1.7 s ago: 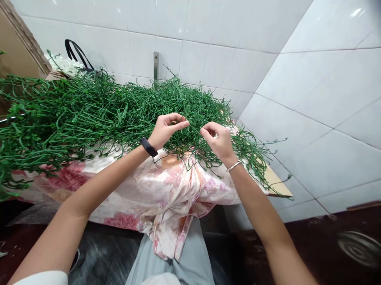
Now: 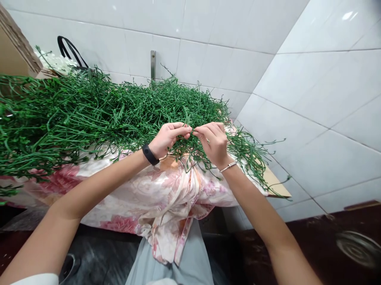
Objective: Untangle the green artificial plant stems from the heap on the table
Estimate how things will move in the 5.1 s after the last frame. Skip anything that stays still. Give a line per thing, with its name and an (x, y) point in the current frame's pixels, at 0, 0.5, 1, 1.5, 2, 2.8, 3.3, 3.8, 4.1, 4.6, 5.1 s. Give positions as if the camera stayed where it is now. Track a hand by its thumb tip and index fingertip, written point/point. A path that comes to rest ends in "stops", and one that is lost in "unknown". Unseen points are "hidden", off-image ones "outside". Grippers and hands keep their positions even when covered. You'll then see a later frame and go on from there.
green artificial plant stem: (192, 130) (196, 133) (190, 128) (191, 130) (187, 130) (189, 130) (189, 131) (188, 132) (190, 130) (183, 119) (182, 119)
left hand: (192, 129)/(191, 131) (192, 129)/(190, 130) (190, 128)/(187, 130) (191, 130)/(188, 131) (187, 128)/(184, 131) (190, 128)/(185, 131) (189, 129)/(184, 133) (188, 128)/(183, 133) (188, 127)/(184, 132) (186, 121)/(185, 125) (182, 118)/(186, 121)
right hand: (195, 134)/(193, 133) (197, 129)/(202, 140) (192, 133)/(194, 126) (196, 130)/(193, 135) (189, 135)/(189, 133) (191, 136)/(193, 130) (191, 138)/(191, 127) (192, 136)/(189, 133) (193, 132)/(190, 133) (207, 130)/(205, 136) (210, 130)/(203, 134)

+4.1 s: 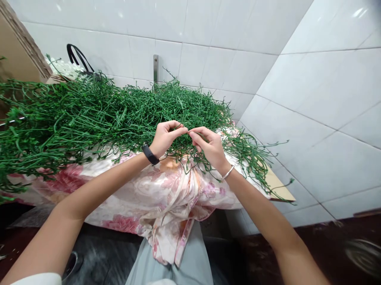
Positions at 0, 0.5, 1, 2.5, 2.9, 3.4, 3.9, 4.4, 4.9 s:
green artificial plant stem: (189, 132) (182, 121) (181, 121) (221, 116) (216, 118) (215, 117) (195, 122) (190, 128) (195, 124)
left hand: (188, 129)/(183, 133) (185, 123)/(184, 127) (182, 120)/(185, 123) (191, 136)/(186, 129) (193, 136)/(192, 119) (176, 132)/(189, 121) (193, 135)/(191, 135) (191, 131)/(186, 131) (177, 113)/(172, 118)
right hand: (192, 134)/(189, 134) (206, 132)/(204, 138) (209, 132)/(202, 135) (220, 117)/(218, 117) (219, 117)/(215, 119) (216, 120)/(213, 117) (203, 130)/(199, 121) (186, 141)/(188, 142) (209, 124)/(210, 126)

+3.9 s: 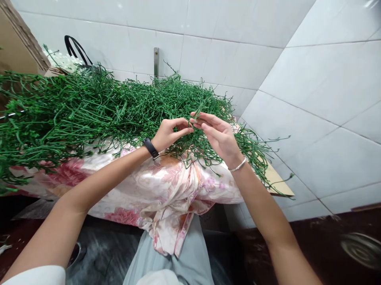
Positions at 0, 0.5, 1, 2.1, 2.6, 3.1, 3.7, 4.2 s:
green artificial plant stem: (196, 116) (191, 123) (196, 118) (192, 130) (193, 130) (192, 126) (195, 129) (192, 123)
left hand: (194, 130)/(192, 129) (193, 125)/(187, 125) (178, 107)/(173, 112) (198, 131)/(195, 133) (197, 131)/(198, 128) (195, 128)/(192, 132) stops
right hand: (204, 124)/(200, 114) (187, 136)/(190, 136) (210, 118)/(211, 120) (203, 131)/(200, 129) (202, 131)/(196, 129) (199, 127)/(196, 125) (201, 133)/(199, 131) (200, 126)/(198, 122)

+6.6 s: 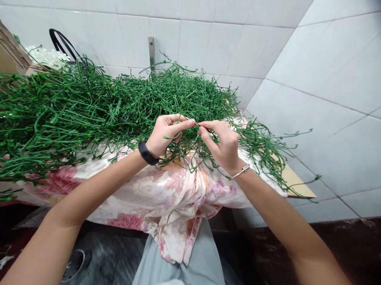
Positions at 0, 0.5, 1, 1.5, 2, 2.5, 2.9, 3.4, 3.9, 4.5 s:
green artificial plant stem: (193, 99) (197, 91) (190, 94) (184, 97) (189, 99) (180, 97) (177, 91) (201, 86) (216, 90) (221, 101)
left hand: (196, 121)/(192, 126) (198, 123)/(193, 127) (198, 123)/(192, 127) (196, 124)/(191, 127) (198, 125)/(193, 127) (196, 124)/(192, 125) (193, 118)/(189, 118) (197, 119)/(195, 131) (200, 126)/(189, 137) (201, 127)/(189, 138)
right hand: (202, 131)/(198, 127) (200, 130)/(202, 139) (200, 129)/(199, 132) (198, 130)/(199, 127) (202, 126)/(201, 132) (197, 130)/(198, 131) (202, 125)/(200, 133) (205, 129)/(203, 117) (198, 136)/(195, 122) (198, 135)/(195, 127)

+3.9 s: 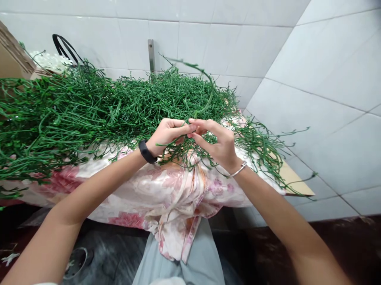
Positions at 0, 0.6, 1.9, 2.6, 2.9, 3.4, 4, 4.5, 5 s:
green artificial plant stem: (211, 91) (217, 101) (226, 100) (193, 105) (195, 137) (177, 117) (176, 110) (178, 117) (212, 154)
left hand: (198, 125)/(187, 137) (198, 126)/(187, 137) (197, 129)/(192, 130) (194, 127)/(189, 129) (197, 131)/(190, 132) (191, 127)/(187, 130) (193, 127)/(188, 130) (193, 127)/(188, 131) (194, 132)/(192, 133)
right hand: (196, 136)/(192, 122) (196, 135)/(192, 127) (199, 130)/(200, 138) (197, 133)/(193, 128) (198, 127)/(196, 133) (193, 134)/(194, 130) (192, 134)/(195, 129) (196, 133)/(192, 134) (208, 121)/(207, 129)

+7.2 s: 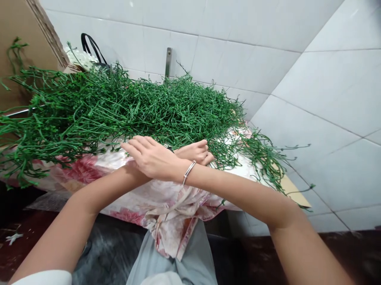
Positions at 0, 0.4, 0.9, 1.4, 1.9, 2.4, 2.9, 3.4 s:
green artificial plant stem: hidden hidden hidden hidden hidden (235, 59) (220, 60) (224, 80)
right hand: (126, 158)/(120, 143) outside/(133, 272) (144, 263)/(146, 259) (138, 282)/(139, 267) (170, 240)/(164, 233) (231, 105)/(227, 102) (216, 107)/(213, 108) (207, 121)/(208, 121)

